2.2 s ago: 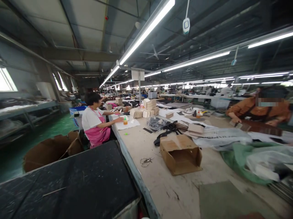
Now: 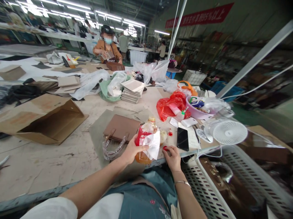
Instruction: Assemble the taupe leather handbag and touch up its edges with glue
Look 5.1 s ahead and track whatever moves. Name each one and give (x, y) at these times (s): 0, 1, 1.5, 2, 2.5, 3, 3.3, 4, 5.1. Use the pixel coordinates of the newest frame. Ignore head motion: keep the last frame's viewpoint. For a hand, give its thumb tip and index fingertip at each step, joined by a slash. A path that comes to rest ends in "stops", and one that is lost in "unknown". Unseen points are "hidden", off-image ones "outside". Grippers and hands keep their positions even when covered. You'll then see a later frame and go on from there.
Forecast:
large glue bottle with red label and white wrap: (146, 144) (147, 151) (175, 158) (197, 159) (200, 152) (197, 148) (196, 147) (197, 146) (201, 143)
small clear glue squeeze bottle: (163, 136) (163, 136) (163, 136) (161, 137) (164, 142) (165, 144) stops
left hand: (149, 148)/(145, 136) (148, 157)/(145, 142) (167, 164)/(163, 136) (163, 144)/(161, 132) (164, 150)/(165, 138) (164, 152)/(166, 141) (164, 152)/(166, 141) stops
right hand: (165, 150)/(166, 149) (172, 148)/(174, 142) (172, 167)/(182, 152) (199, 166)/(203, 152) (208, 156)/(203, 143) (210, 152)/(198, 139) (210, 149)/(198, 137) (211, 148)/(199, 137) (216, 144)/(202, 134)

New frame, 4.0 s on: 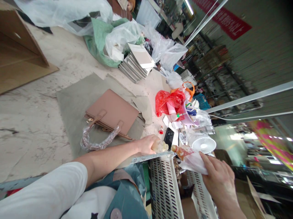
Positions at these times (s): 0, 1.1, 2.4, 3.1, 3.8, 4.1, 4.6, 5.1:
large glue bottle with red label and white wrap: (194, 161) (201, 160) (202, 159) stops
right hand: (207, 167)/(201, 154) (215, 166)/(207, 153) (216, 165)/(207, 151) stops

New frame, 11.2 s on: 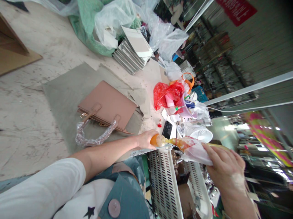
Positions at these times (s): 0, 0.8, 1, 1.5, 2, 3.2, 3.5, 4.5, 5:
large glue bottle with red label and white wrap: (199, 151) (199, 152) (199, 152) (198, 152) (197, 152) (196, 152) (196, 152) (194, 151) (188, 152)
right hand: (213, 158)/(204, 145) (212, 157)/(205, 145) (211, 156)/(204, 145) (209, 157)/(204, 145) (209, 156)/(204, 146) (207, 157)/(201, 147) (206, 156)/(202, 147) (203, 155)/(201, 147) (196, 158)/(196, 149)

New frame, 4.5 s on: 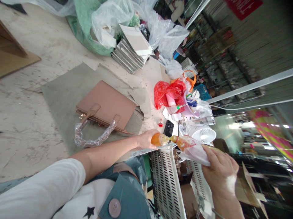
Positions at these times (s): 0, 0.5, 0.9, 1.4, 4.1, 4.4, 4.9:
large glue bottle with red label and white wrap: (196, 151) (190, 152) (185, 153) (182, 155) hidden (171, 172) (164, 174)
small clear glue squeeze bottle: (159, 140) (159, 140) (159, 139) (159, 139) (157, 130) (157, 129) (159, 134)
left hand: (157, 149)/(161, 136) (157, 149)/(161, 134) (158, 150)/(161, 135) (158, 149)/(160, 135) (157, 136)/(156, 123) (158, 140)/(153, 119) (160, 196)/(162, 159)
right hand: (206, 156)/(203, 147) (199, 159)/(199, 149) (186, 157)/(193, 151) (184, 159)/(190, 154) unknown

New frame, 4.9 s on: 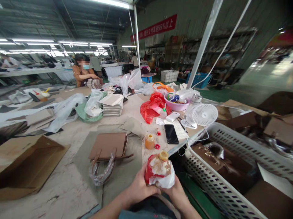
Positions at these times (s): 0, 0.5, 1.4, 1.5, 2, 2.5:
large glue bottle with red label and white wrap: (159, 173) (133, 173) (145, 181) (146, 182) (149, 195) (161, 182)
red bottle cap: (157, 147) (157, 147) (168, 169) (168, 172) (173, 191) (187, 181)
left hand: (160, 195)/(154, 161) (135, 180)/(132, 163) (138, 192)/(145, 170) (139, 193)/(146, 171) (140, 202)/(146, 180) (153, 185)/(155, 170)
right hand: (160, 186)/(161, 162) (159, 153)/(161, 143) (168, 181)/(165, 164) (170, 184)/(166, 168) (174, 201)/(168, 186) (190, 185)/(185, 173)

